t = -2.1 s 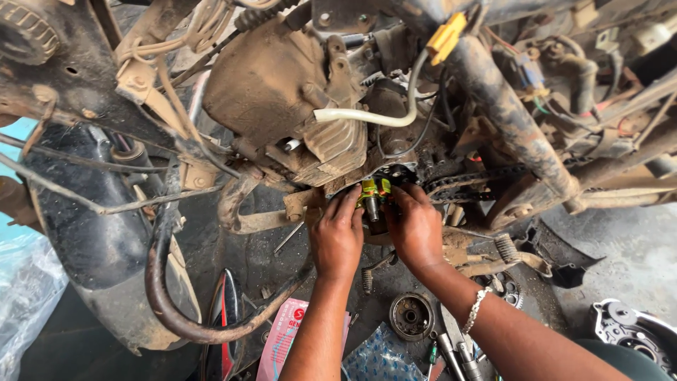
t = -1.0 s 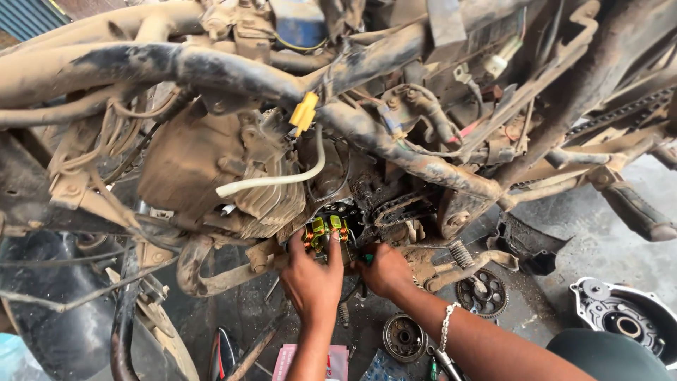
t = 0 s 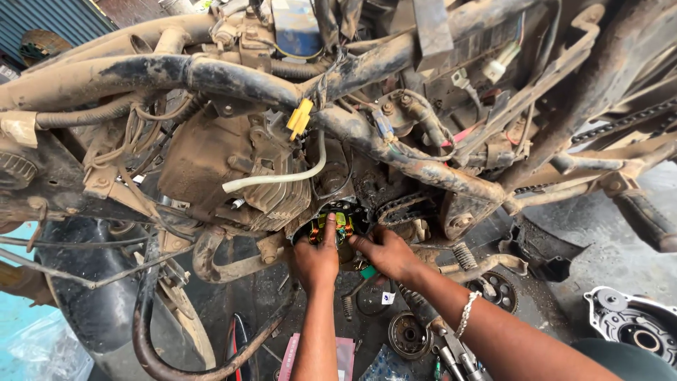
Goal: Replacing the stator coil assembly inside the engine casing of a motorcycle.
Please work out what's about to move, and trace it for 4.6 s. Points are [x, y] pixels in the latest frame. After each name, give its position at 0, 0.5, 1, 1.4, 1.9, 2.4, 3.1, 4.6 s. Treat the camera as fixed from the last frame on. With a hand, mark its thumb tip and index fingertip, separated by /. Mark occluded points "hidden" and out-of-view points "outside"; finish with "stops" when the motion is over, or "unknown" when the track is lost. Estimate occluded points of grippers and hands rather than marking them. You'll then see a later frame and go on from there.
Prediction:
stator coil with copper windings: [330, 228] [325, 227] [320, 229] [316, 236] [291, 241] stops
green pickup coil with black cable: [368, 272] hidden hidden hidden hidden hidden hidden [364, 242]
left hand: [333, 216]/[321, 249] [336, 215]/[330, 236] [334, 215]/[328, 228] [340, 219]/[321, 238] [367, 237]/[379, 220] [361, 246]/[361, 228] [359, 245]/[366, 224] [371, 249]/[356, 235]
right hand: [358, 235]/[368, 239] [379, 245]/[380, 225] [379, 234]/[384, 216] [368, 229]/[376, 215] [359, 228]/[371, 213] [369, 237]/[372, 221] [358, 233]/[363, 220] [372, 217]/[368, 219]

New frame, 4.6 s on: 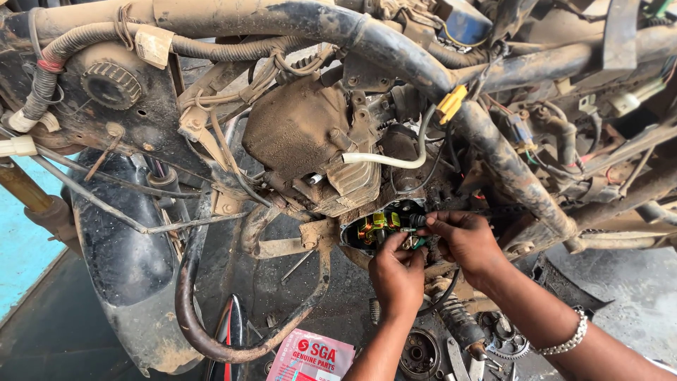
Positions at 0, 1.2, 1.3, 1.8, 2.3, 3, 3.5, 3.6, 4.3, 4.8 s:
green pickup coil with black cable: [417, 242] [407, 240] [407, 240] [403, 239] [399, 234] [405, 231] [400, 224] [401, 224] [408, 223] [406, 220]
left hand: [423, 251]/[408, 234] [416, 245]/[396, 222] [412, 244]/[397, 223] [411, 242]/[397, 226] [406, 236]/[395, 216] [421, 223]/[413, 213] [418, 213]/[409, 204] [421, 216]/[412, 205] [428, 214]/[421, 204] [428, 210]/[412, 203]
right hand: [431, 219]/[424, 221] [426, 222]/[423, 210] [426, 223]/[421, 211] [430, 218]/[435, 212] [430, 210]/[429, 217] [442, 200]/[439, 205] [432, 216]/[439, 204] [435, 211]/[439, 202] [443, 209]/[446, 207] [435, 209]/[441, 195]

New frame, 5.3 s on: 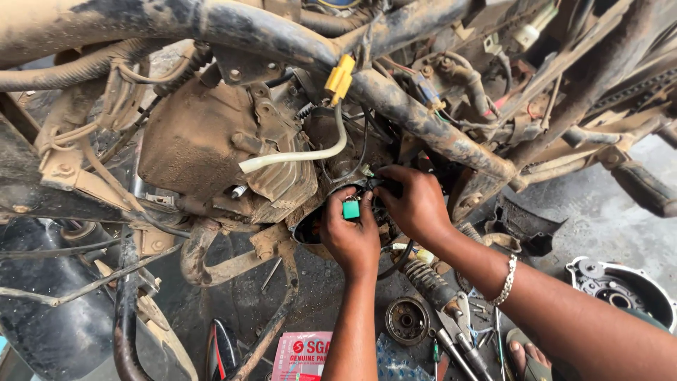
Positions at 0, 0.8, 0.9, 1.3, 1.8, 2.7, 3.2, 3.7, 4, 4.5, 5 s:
green pickup coil with black cable: [350, 210] [349, 215] [351, 214] [362, 212] [364, 212] [356, 211] [361, 210] [368, 211] [369, 213] [360, 214] [356, 212]
left hand: [368, 192]/[352, 191] [362, 201]/[351, 195] [364, 200]/[350, 193] [368, 218]/[351, 207] [372, 218]/[355, 197] [363, 223]/[349, 196] [361, 230]/[343, 203] [369, 235]/[355, 204] [368, 227]/[355, 204] [346, 210]/[364, 214] [356, 221]/[346, 210]
right hand: [379, 192]/[381, 173] [373, 198]/[379, 177] [376, 197]/[380, 178] [368, 193]/[377, 181] [370, 191]/[380, 178] [387, 245]/[358, 198] [368, 228]/[374, 200] [373, 224]/[384, 216] [373, 225]/[378, 216] [380, 231]/[374, 208] [354, 219]/[358, 224]

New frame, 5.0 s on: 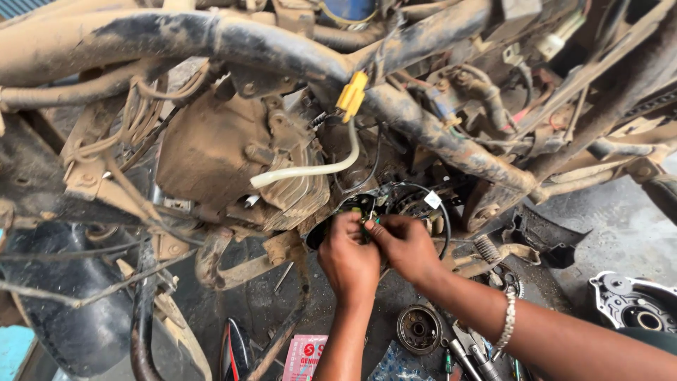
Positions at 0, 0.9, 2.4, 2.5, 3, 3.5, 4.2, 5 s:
green pickup coil with black cable: [369, 217] [375, 210] [379, 210] [380, 210] [387, 213] [380, 214] [375, 210] [370, 200]
left hand: [369, 226]/[358, 215] [373, 220]/[366, 211] [384, 221]/[372, 209] [385, 220]/[373, 209] [396, 219]/[380, 201] [385, 223]/[370, 223] [378, 217]/[363, 215] [375, 206]/[367, 209]
right hand: [367, 224]/[371, 229] [381, 211]/[379, 238] [392, 209]/[378, 218] [391, 208]/[377, 218] [392, 222]/[378, 237] [388, 228]/[383, 217] [383, 212]/[372, 224] [378, 201]/[365, 217]

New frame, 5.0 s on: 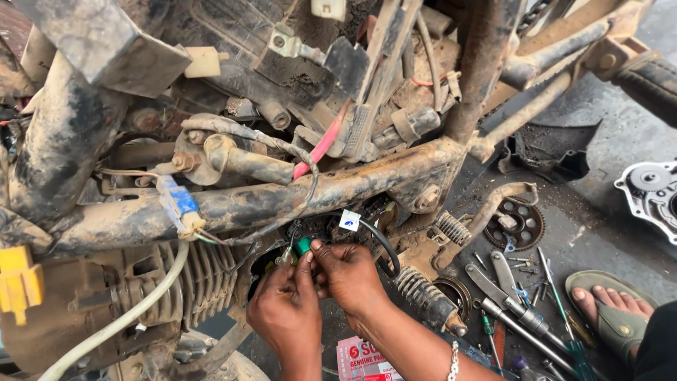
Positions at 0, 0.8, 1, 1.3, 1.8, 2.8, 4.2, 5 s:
green pickup coil with black cable: [303, 247] [296, 249] [298, 253] [298, 256] [290, 266] [231, 299] stops
blue patterned plastic bag: [478, 361] [478, 361] [478, 361] [478, 361] [478, 361] [478, 361] [478, 361] outside
left hand: [305, 257]/[299, 262] [299, 260]/[287, 255] [301, 262]/[288, 255] [298, 267]/[282, 255] [297, 271]/[273, 260] outside outside outside
right hand: [314, 242]/[307, 267] [309, 250]/[302, 256] [311, 251]/[304, 260] [315, 256]/[308, 266] [317, 253]/[312, 265] [302, 361]/[318, 374] outside/[463, 365] outside

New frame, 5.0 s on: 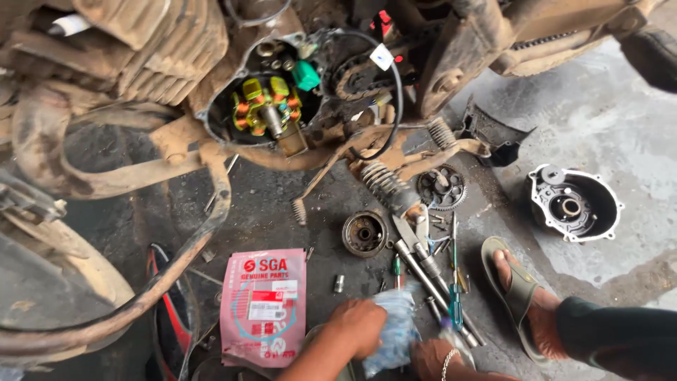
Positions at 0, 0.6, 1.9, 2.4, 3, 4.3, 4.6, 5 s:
blue patterned plastic bag: [390, 330] [333, 329] [305, 315] [305, 315] hidden hidden hidden hidden
large screwdriver with teal handle: [455, 284] [455, 284] [455, 284] [455, 289] [455, 306] [409, 318] [422, 324] [418, 330]
thin screwdriver with green handle: [398, 273] [398, 273] [398, 273] [398, 273] outside [515, 298] [490, 327] [459, 333]
left hand: [374, 334]/[374, 324] [307, 300]/[307, 297] [375, 276]/[380, 284] [446, 280]/[441, 280] [479, 355]/[443, 315] [394, 366]/[363, 339] [413, 372]/[378, 341] outside/[380, 351]
right hand: [419, 359]/[415, 346] [416, 266]/[418, 268] [436, 270]/[450, 266] [496, 280]/[498, 273] outside/[639, 170] [586, 343]/[611, 312] [531, 369]/[555, 343] [512, 368]/[531, 347]

